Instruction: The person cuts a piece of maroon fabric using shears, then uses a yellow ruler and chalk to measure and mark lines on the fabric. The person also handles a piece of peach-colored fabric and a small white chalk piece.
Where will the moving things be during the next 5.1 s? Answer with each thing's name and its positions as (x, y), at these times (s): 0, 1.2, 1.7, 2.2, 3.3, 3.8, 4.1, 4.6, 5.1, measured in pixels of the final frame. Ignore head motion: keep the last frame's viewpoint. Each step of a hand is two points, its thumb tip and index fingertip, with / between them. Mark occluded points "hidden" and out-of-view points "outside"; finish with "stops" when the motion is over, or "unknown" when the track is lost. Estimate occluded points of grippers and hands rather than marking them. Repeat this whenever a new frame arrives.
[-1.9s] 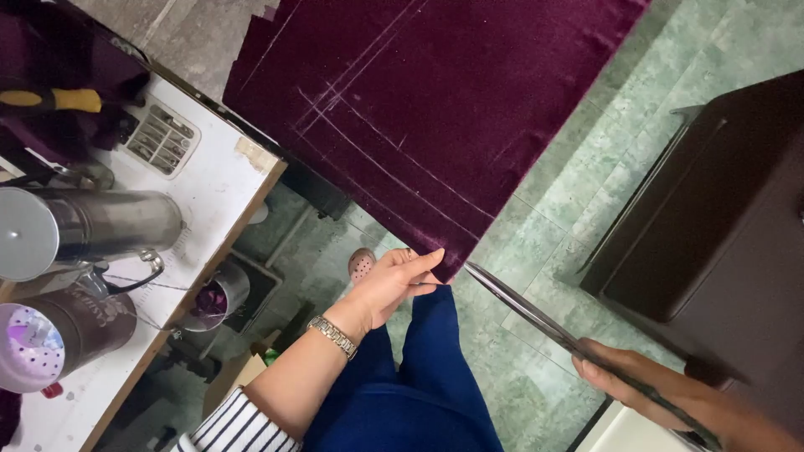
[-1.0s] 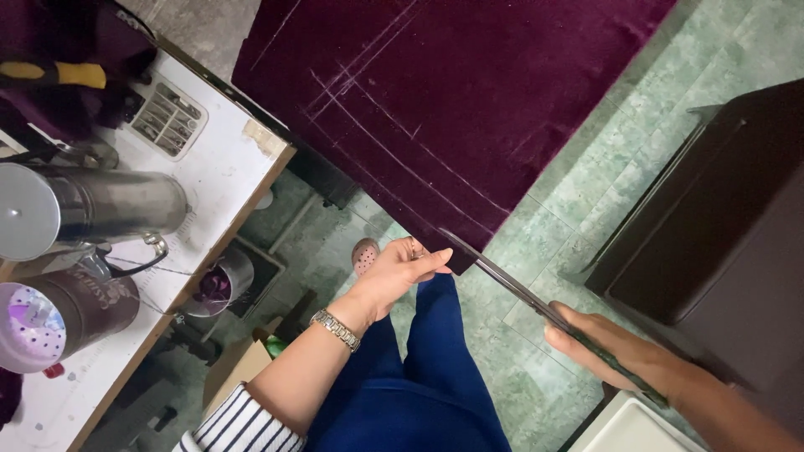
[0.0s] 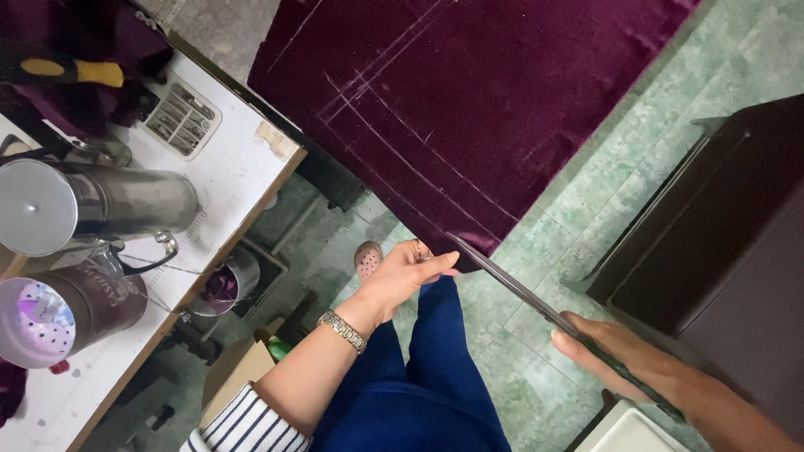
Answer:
green-handled tailor's shears: (558, 321) (525, 292) (516, 284) (520, 285) (489, 264) (472, 255) (471, 255) (456, 242) (438, 227)
large maroon velvet fabric: (462, 107) (468, 91) (468, 89) (471, 28) stops
narrow maroon fabric strip: (457, 260) (438, 246) (432, 244) (404, 226) (396, 214) (394, 212) stops
left hand: (457, 255)/(428, 266) (431, 233)/(410, 251) (431, 237)/(397, 248) (399, 210)/(389, 225) (390, 202)/(378, 220) stops
right hand: (553, 337)/(572, 358) (522, 308)/(513, 317) (506, 298)/(539, 314) (515, 302)/(503, 283) (478, 278)/(507, 299) (459, 266)/(492, 289) (461, 269)/(497, 292) (447, 253)/(490, 277) (428, 239)/(469, 263)

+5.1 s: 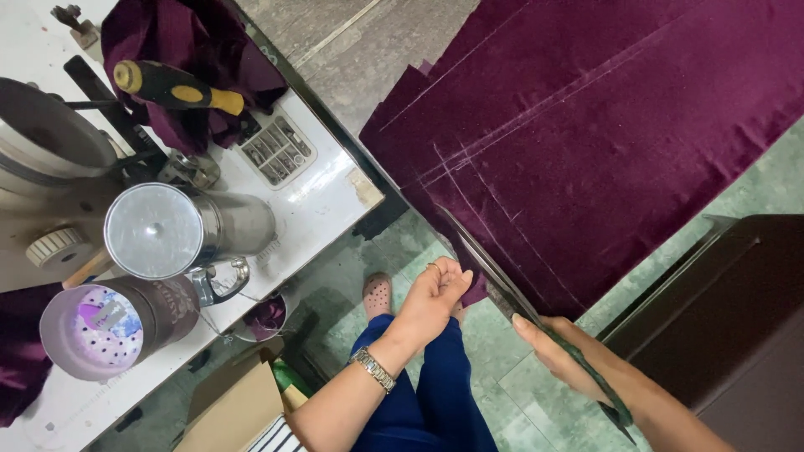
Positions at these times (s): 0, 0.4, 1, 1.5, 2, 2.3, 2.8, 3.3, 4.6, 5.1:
green-handled tailor's shears: (521, 310) (510, 298) (506, 292) (496, 283) (516, 297) (557, 292) (540, 279) (512, 285) (514, 309) (526, 294)
narrow maroon fabric strip: (471, 280) (470, 277) (469, 275) (464, 270) (459, 265) (445, 271) (274, 339) (221, 345) (280, 306) hidden
left hand: (470, 272)/(457, 288) (471, 273)/(457, 289) (471, 273)/(457, 287) (470, 273)/(457, 285) (459, 271)/(446, 284) (438, 260)/(430, 271) (276, 347)/(277, 342) (208, 362)/(212, 355) (298, 327)/(263, 311) (271, 328)/(270, 329)
right hand: (512, 320)/(549, 352) (502, 306)/(534, 346) (495, 297)/(533, 337) (481, 285)/(520, 323) (506, 302)/(543, 341) (549, 299)/(573, 344) (539, 293)/(572, 327) (512, 302)/(555, 330) (514, 324)/(526, 356) (525, 301)/(561, 346)

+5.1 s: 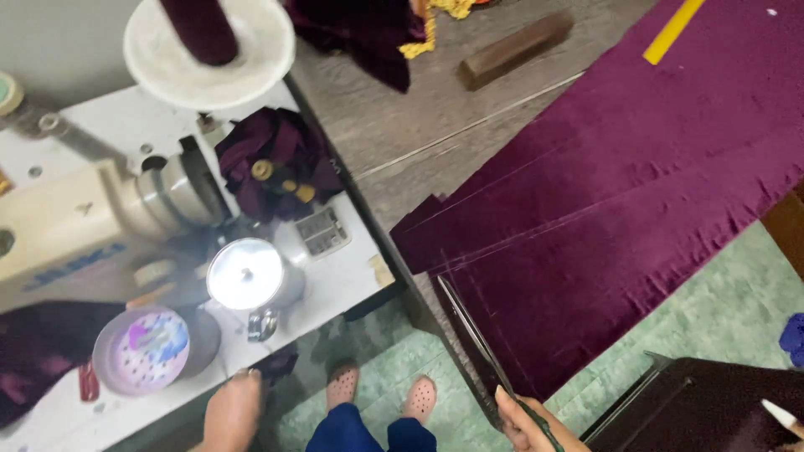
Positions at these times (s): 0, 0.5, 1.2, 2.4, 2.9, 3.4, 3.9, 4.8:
green-handled tailor's shears: (496, 377) (572, 344) (672, 302) (648, 279) (663, 279) (658, 281) (652, 299) (662, 238)
wide maroon velvet offcut: hidden hidden (422, 232) (462, 220) (500, 198) (510, 199) (527, 196) (536, 200)
left hand: (257, 388)/(255, 389) (325, 360)/(307, 373) (423, 239)/(381, 235) (455, 206)/(443, 217) (496, 197)/(454, 205) (513, 194)/(462, 186) (516, 185)/(503, 187) (517, 190)/(499, 189)

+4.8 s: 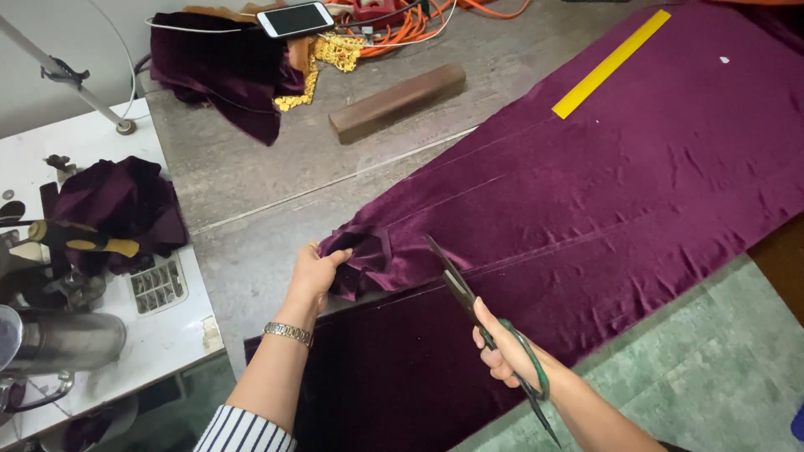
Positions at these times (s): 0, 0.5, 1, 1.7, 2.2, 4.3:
green-handled tailor's shears: (480, 320) (460, 286) (448, 264) (441, 253) (479, 291) hidden
wide maroon velvet offcut: (377, 261) (374, 257) (370, 255) (361, 252) (126, 186) hidden
left hand: (351, 250)/(335, 247) (351, 252)/(335, 248) (357, 255)/(343, 254) (330, 251)/(322, 237) (121, 201)/(120, 192) (668, 129)/(647, 109)
right hand: (479, 297)/(484, 343) (456, 271)/(464, 315) (443, 258)/(447, 293) (421, 239)/(444, 275) (475, 293)/(488, 332) unknown

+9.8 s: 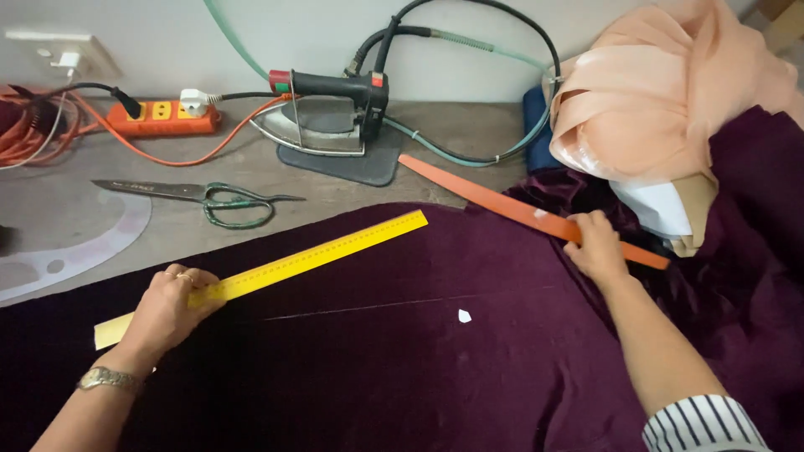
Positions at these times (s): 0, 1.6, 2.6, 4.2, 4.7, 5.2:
yellow straight ruler: (266, 276) (170, 350) (412, 425) outside (505, 400) (506, 385)
orange curved ruler: (530, 217) (238, 167) stops
small white chalk piece: (464, 316) (464, 316) (581, 420) outside outside outside
left hand: (220, 304)/(216, 284) outside (366, 440)/(399, 400) outside (519, 439)/(521, 435) (516, 394)/(517, 390)
right hand: (571, 244)/(571, 218) (480, 281)/(480, 282) (577, 423)/(580, 420) outside unknown

